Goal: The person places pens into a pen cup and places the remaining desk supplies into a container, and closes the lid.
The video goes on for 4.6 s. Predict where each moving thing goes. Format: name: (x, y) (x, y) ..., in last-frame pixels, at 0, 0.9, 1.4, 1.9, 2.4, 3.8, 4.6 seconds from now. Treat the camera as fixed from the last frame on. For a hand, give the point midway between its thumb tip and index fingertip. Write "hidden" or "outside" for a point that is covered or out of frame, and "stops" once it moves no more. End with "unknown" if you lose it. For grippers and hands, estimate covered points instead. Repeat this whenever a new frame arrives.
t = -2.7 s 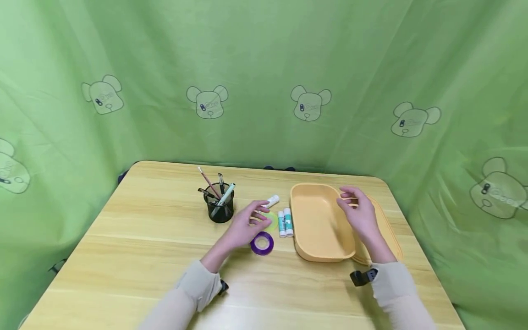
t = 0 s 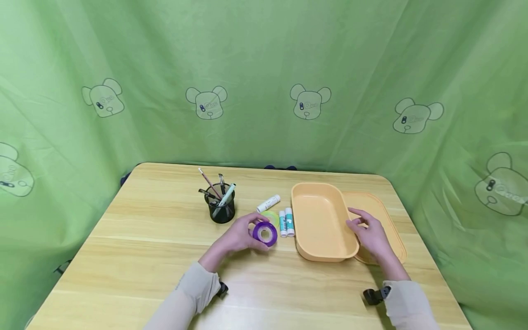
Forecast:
purple tape roll: (265, 234) (288, 209) (308, 200) (320, 197) (328, 197) (327, 206) (325, 206)
left hand: (281, 235) (304, 209) (323, 200) (335, 196) (339, 196) (337, 206) (334, 201)

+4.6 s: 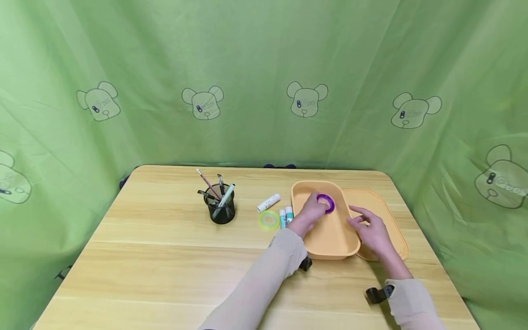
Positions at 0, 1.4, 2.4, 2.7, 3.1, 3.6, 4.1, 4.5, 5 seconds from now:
white glue stick: (269, 203) (269, 203) (269, 203) (270, 202) (271, 198) (281, 189) (298, 190) (312, 196) (326, 206)
left hand: (334, 199) (302, 182) (282, 199) (283, 202) (284, 197) (294, 186) (310, 186) (324, 192) (337, 201)

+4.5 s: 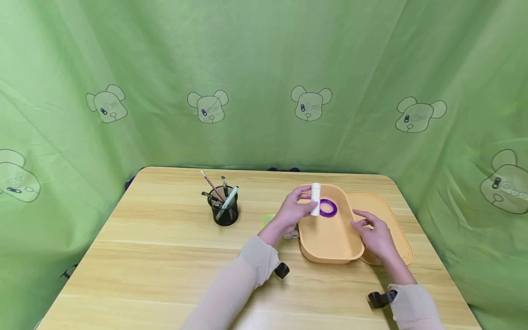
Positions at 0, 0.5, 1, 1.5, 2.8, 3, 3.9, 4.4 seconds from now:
white glue stick: (315, 199) (329, 209) (335, 216) (336, 221) (341, 227) stops
left hand: (328, 195) (341, 204) (347, 212) (348, 218) (347, 220) (349, 216) (306, 201) (285, 206)

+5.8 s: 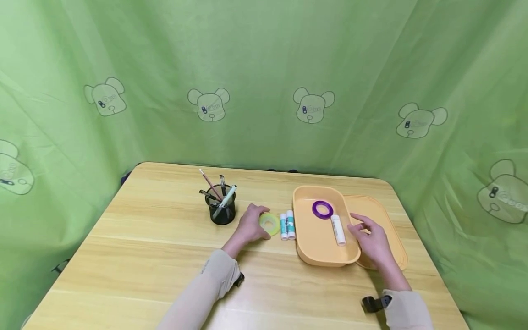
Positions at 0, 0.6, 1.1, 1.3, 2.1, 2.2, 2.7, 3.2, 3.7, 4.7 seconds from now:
light green tape roll: (269, 224) (267, 219) (275, 212) (280, 211) (296, 211) (298, 211) (308, 212) (318, 217) (325, 224) (335, 244)
left hand: (283, 223) (283, 218) (291, 211) (296, 210) (312, 211) (314, 211) (322, 211) (329, 212) (335, 216) (347, 237)

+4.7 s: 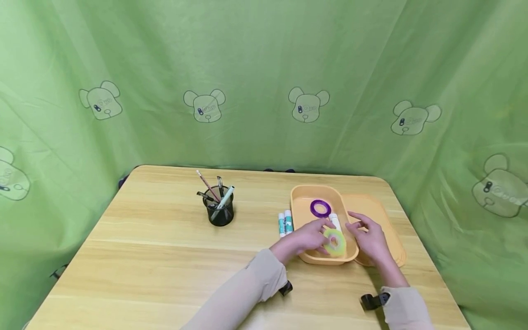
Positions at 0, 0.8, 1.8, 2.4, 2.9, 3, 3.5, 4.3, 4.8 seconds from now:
left hand: (345, 235) (345, 243) (346, 233) (344, 226) (322, 206) (314, 203) (296, 212) (297, 223) (298, 222)

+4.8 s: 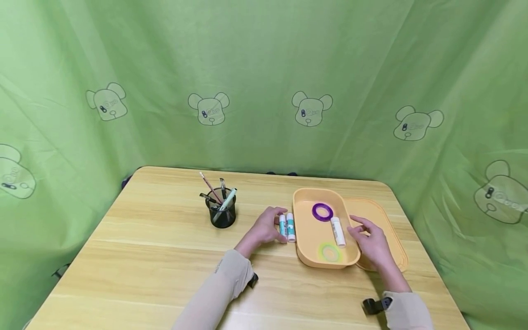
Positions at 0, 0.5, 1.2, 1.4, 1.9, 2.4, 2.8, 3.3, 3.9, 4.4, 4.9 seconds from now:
teal and white glue stick: (283, 226) (282, 224) (283, 221) (283, 219) (285, 216) (289, 213) (296, 217) (310, 217) (328, 221) (329, 226) (327, 228)
left hand: (299, 225) (298, 222) (300, 216) (299, 214) (300, 210) (305, 208) (312, 211) (325, 211) (341, 216) (342, 223) (339, 224)

